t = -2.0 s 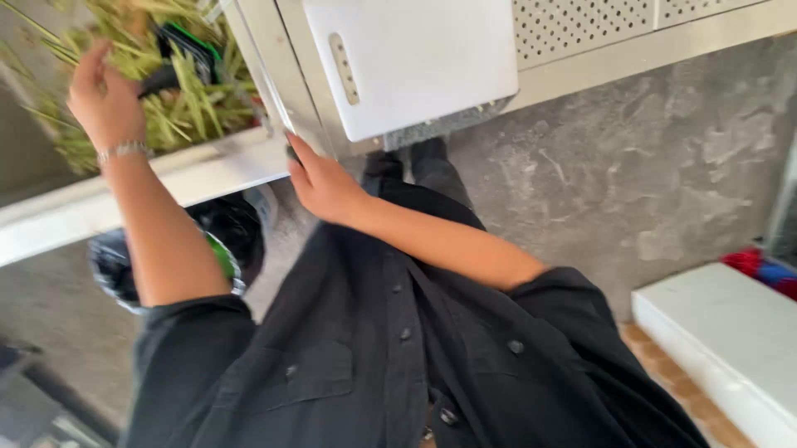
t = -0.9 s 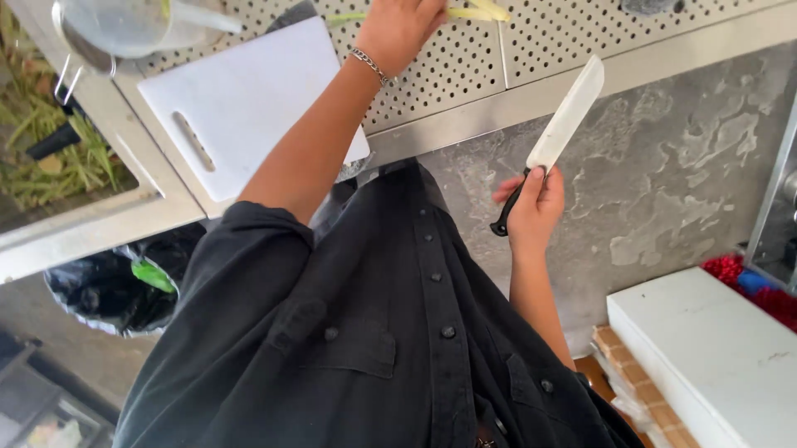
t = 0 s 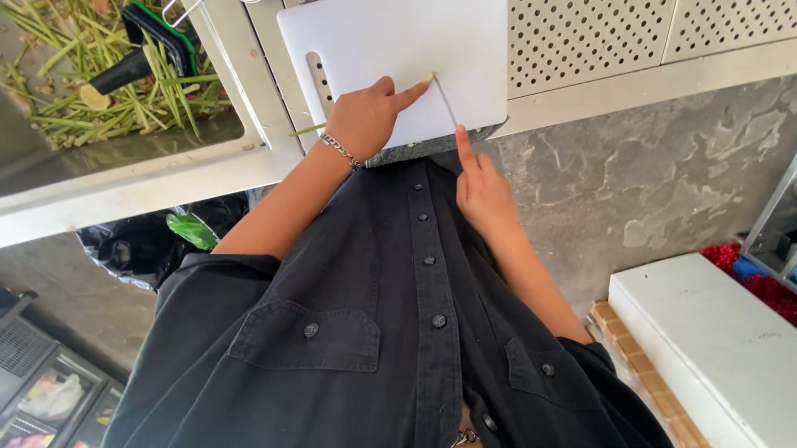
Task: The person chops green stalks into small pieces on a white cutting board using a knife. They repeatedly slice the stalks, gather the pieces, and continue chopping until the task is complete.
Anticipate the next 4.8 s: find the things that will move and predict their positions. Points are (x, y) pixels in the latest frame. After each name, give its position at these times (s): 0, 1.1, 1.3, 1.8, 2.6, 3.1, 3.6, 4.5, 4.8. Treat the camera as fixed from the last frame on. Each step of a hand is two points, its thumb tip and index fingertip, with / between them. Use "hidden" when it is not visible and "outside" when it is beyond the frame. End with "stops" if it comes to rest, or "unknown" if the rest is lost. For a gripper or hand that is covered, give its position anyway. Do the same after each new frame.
kitchen knife with black handle: (455, 119) (454, 118) (470, 114) (424, 130) (390, 116) (439, 112) (444, 119) (433, 103) (434, 93)
pale green lemongrass stalk: (369, 105) (349, 117) (380, 138) (320, 189) (299, 138) (372, 106) (378, 106) (376, 98) (378, 94)
left hand: (380, 110)/(425, 82) (346, 120)/(358, 96) (399, 131)/(411, 115) (341, 183)/(352, 168) (317, 118)/(323, 106) (394, 84)/(402, 76) (384, 89)/(409, 70) (386, 79)/(408, 71) (396, 78)/(411, 68)
right hand: (466, 175)/(460, 129) (464, 158)/(461, 121) (461, 138)/(463, 127) (388, 143)/(381, 151) (391, 150)/(400, 110) (448, 154)/(449, 124) (455, 156)/(454, 127) (451, 147)/(442, 114) (448, 140)/(442, 106)

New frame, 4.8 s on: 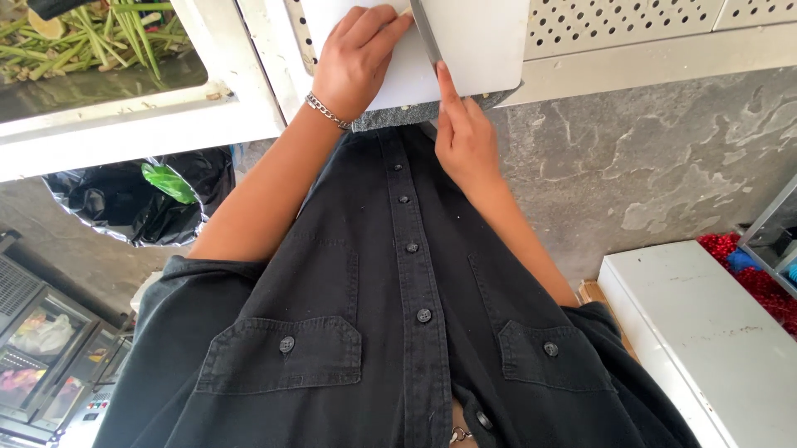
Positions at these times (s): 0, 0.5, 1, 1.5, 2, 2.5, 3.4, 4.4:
kitchen knife with black handle: (433, 52) (430, 52) (435, 77) (431, 78) (427, 80) (424, 58) (423, 68) (419, 71)
pale green lemongrass stalk: (364, 47) (362, 51) (362, 53) (359, 55) (358, 55) (356, 53) (356, 61) (351, 60)
left hand: (388, 29)/(407, 16) (382, 29)/(402, 23) (379, 35)/(401, 27) (382, 32)/(401, 28) (384, 33)/(396, 31) (376, 35)/(395, 34) (375, 38)/(392, 37) (381, 33)/(389, 35)
right hand: (446, 111)/(442, 70) (440, 111)/(437, 70) (446, 130)/(442, 92) (443, 129)/(439, 90) (442, 129)/(435, 89) (433, 115)/(430, 77) stops

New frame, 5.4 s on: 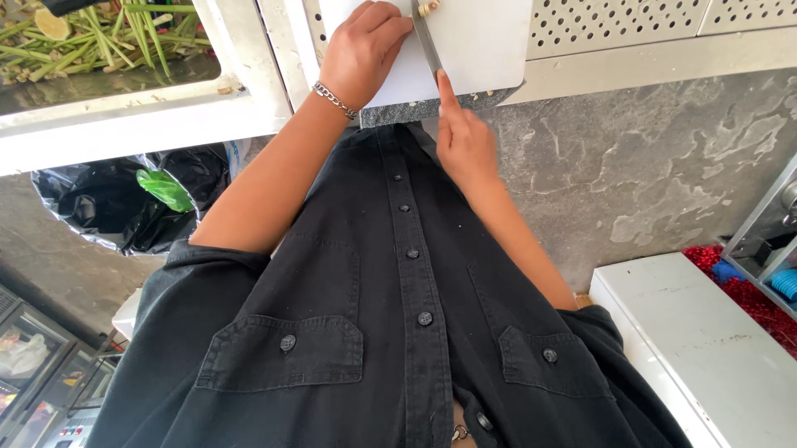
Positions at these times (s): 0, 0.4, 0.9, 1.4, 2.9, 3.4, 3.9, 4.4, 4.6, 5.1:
kitchen knife with black handle: (436, 65) (435, 74) (432, 77) (432, 77) (418, 54) (420, 75) (413, 56) (410, 58) (413, 76) (411, 58)
pale green lemongrass stalk: (371, 47) (370, 47) (367, 51) (366, 49) (361, 50) (356, 57) (355, 53) (351, 59) (350, 60) (287, 47)
left hand: (405, 25)/(409, 25) (403, 25)/(405, 28) (398, 28)/(401, 32) (396, 28)/(400, 33) (398, 33)/(403, 37) (388, 37)/(396, 39) (384, 36)/(392, 40) (384, 40)/(390, 43) (381, 41)/(390, 41) (299, 42)/(322, 29)
right hand: (445, 116)/(441, 75) (444, 125)/(440, 83) (441, 124)/(438, 85) (439, 127)/(435, 86) (424, 111)/(424, 69) (427, 122)/(427, 87) (419, 109)/(420, 69) (418, 111)/(417, 68) (421, 125)/(419, 88) (419, 108)/(420, 73)

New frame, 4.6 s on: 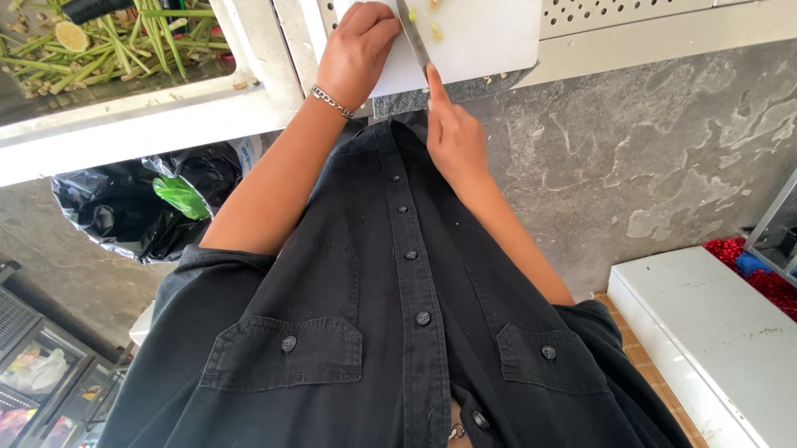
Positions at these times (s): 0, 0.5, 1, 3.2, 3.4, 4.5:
kitchen knife with black handle: (425, 60) (422, 42) (429, 63) outside outside (480, 65)
pale green lemongrass stalk: (362, 45) (300, 35) hidden hidden hidden hidden
pile of chopped lemongrass slices: (433, 9) (433, 9) (437, 2) outside outside hidden
left hand: (393, 24)/(402, 23) (312, 31)/(334, 15) (400, 11)/outside unknown
right hand: (434, 110)/(431, 71) (432, 93)/(432, 55) (438, 107)/(439, 69) outside outside (493, 123)/(487, 69)

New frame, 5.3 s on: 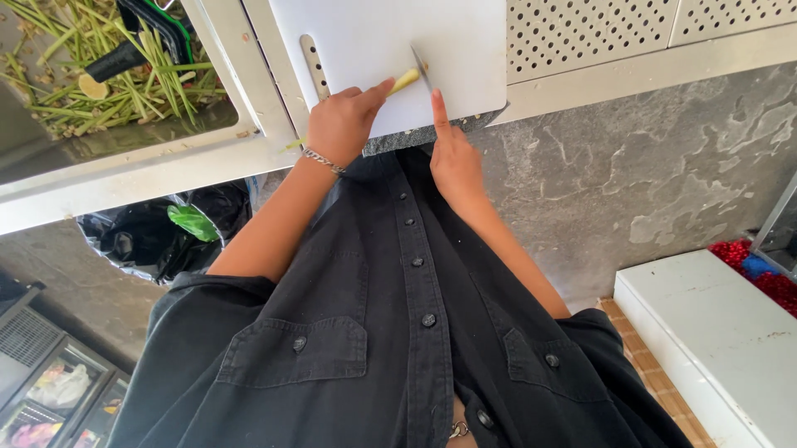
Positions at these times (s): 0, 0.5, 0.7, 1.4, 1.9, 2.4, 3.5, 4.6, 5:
kitchen knife with black handle: (432, 90) (421, 114) (346, 124) (429, 112) stops
lemongrass stalk with long thin green tip: (356, 111) (229, 78) (262, 74) (360, 108) (358, 97) (360, 101) (360, 103) (350, 104) (350, 101)
left hand: (373, 102)/(385, 82) (232, 85)/(228, 60) (269, 72)/(271, 46) (389, 89)/(403, 68) (375, 77)/(406, 63) (374, 86)/(409, 60) (380, 76)/(411, 61) (382, 76)/(411, 64) (389, 74)/(408, 63)
right hand: (439, 140)/(436, 97) (399, 161)/(411, 123) (357, 168)/(350, 126) (437, 153)/(435, 120) stops

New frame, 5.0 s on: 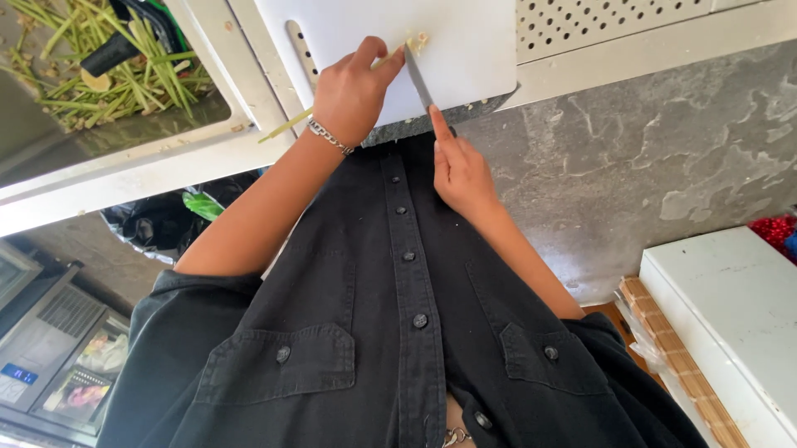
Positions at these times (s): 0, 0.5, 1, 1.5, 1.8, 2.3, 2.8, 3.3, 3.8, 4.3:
kitchen knife with black handle: (428, 102) (422, 96) (417, 68) (412, 72) (418, 107) (407, 71) (406, 74) (414, 104) (405, 75) (413, 108)
lemongrass stalk with long thin green tip: (335, 96) (329, 92) (333, 97) (330, 106) (330, 106) (328, 105) stops
left hand: (377, 63)/(396, 49) (362, 66)/(394, 51) (368, 69)/(396, 52) (369, 77)/(393, 59) (367, 76)/(386, 71) (369, 78)/(390, 66) (367, 79)/(387, 70) (373, 73)/(383, 70) stops
right hand: (437, 147)/(432, 109) (432, 142)/(429, 104) (425, 119)/(423, 81) (424, 121)/(419, 83) (428, 150)/(423, 113) (419, 122)/(413, 82) (418, 124)/(413, 86) (426, 148)/(420, 112) (417, 124)/(412, 84) (424, 152)/(420, 116)

